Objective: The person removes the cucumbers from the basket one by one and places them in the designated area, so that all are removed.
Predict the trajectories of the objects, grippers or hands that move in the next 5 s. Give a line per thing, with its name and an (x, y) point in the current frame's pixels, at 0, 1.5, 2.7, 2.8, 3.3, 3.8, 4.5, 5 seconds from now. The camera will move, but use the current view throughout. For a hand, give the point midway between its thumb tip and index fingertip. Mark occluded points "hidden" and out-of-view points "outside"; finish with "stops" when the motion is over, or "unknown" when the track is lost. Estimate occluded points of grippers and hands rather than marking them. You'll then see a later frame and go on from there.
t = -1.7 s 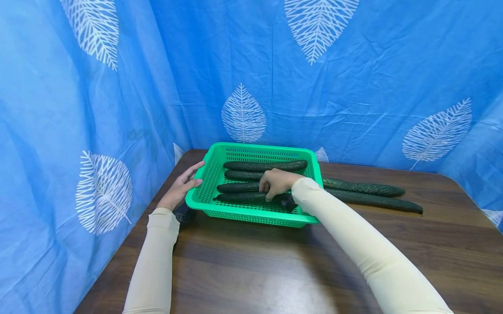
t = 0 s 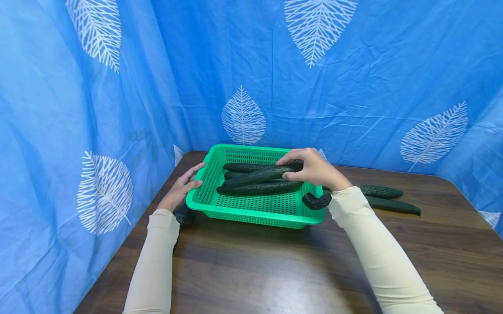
dark green cucumber: (261, 176) (339, 182) (374, 187) (376, 188) (383, 190) (377, 198) (373, 206) (374, 207)
right hand: (282, 171) (344, 187) (385, 190) (388, 192) (395, 197) (382, 204) (372, 211) (372, 213)

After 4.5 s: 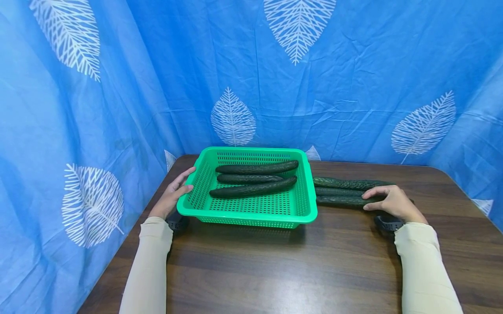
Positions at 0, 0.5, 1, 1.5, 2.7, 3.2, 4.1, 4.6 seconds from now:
right hand: (365, 204) (364, 206) (360, 192) (350, 189) (324, 193) (309, 187) (279, 178) (268, 179)

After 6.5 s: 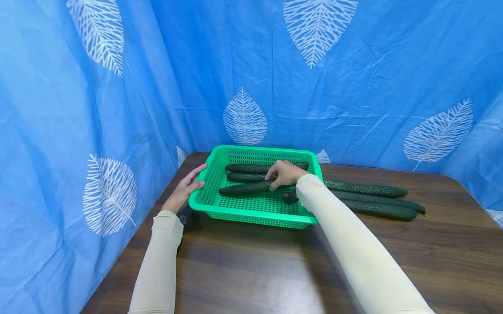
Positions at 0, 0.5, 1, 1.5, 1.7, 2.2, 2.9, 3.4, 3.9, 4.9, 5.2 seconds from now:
dark green cucumber: (261, 187) (264, 183) (263, 179) (267, 177) (273, 178) (290, 183) (323, 187) (345, 185) (366, 186) (386, 197) (383, 205)
right hand: (269, 186) (271, 182) (277, 177) (287, 175) (293, 177) (313, 184) (340, 192) (364, 191) (380, 191) (396, 203) (388, 211)

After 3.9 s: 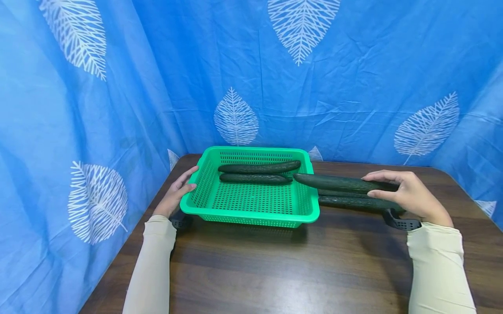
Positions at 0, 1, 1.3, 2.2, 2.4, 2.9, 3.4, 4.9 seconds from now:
dark green cucumber: (347, 185) (369, 194) (367, 202) (365, 212) stops
right hand: (369, 187) (387, 198) (379, 206) (375, 215) (373, 215) (368, 205) (354, 193) (299, 175)

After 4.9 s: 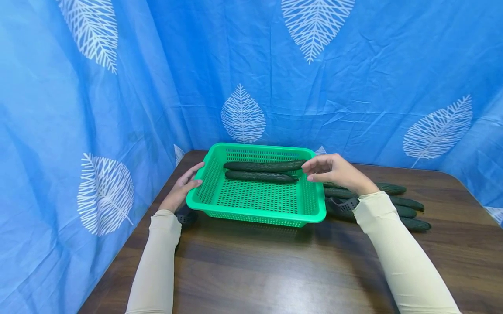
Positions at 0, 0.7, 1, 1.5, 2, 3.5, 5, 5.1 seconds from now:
right hand: (307, 175) (288, 155) (281, 154) (272, 150) (269, 156) (266, 167) (272, 162) (273, 162)

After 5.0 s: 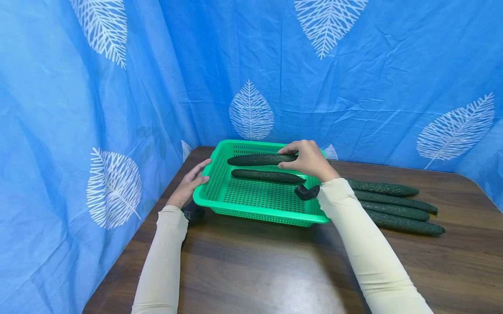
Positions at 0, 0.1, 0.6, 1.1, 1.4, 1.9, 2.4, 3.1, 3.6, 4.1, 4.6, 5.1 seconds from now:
dark green cucumber: (271, 159) (272, 160) (278, 164) (290, 171) (299, 176) (312, 185) (326, 195) (349, 204) (368, 210) (388, 216) (390, 221) (383, 227)
right hand: (280, 160) (282, 161) (293, 165) (309, 172) (320, 178) (334, 189) (348, 200) (371, 209) (393, 215) (414, 223) (419, 229) (406, 233)

